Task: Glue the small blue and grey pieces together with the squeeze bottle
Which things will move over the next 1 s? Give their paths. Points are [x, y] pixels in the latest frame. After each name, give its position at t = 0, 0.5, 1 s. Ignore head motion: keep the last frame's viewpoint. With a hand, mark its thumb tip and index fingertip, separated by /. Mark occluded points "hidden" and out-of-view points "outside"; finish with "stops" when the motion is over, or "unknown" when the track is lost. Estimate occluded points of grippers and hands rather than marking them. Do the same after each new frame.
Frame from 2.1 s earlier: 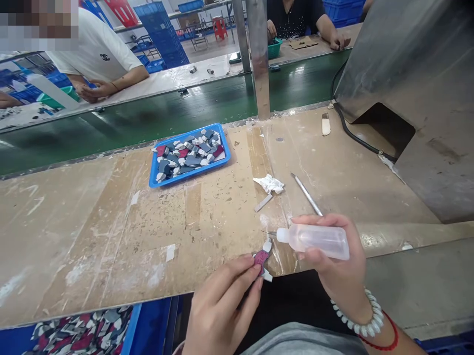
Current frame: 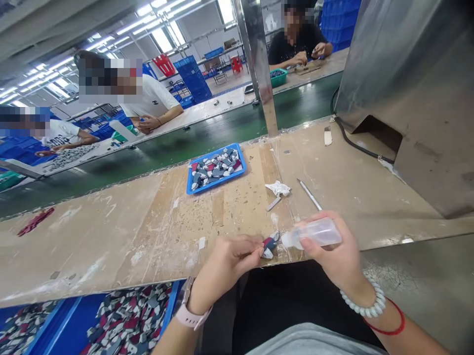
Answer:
translucent plastic squeeze bottle: [315, 234] [367, 199] [359, 204]
small blue-grey and maroon piece: [270, 246] [269, 254] [276, 302]
left hand: [265, 248]/[270, 259] [262, 268]/[267, 260] [257, 309]/[275, 285]
right hand: [297, 239]/[311, 223] [357, 208]/[385, 187] [340, 261]/[311, 278]

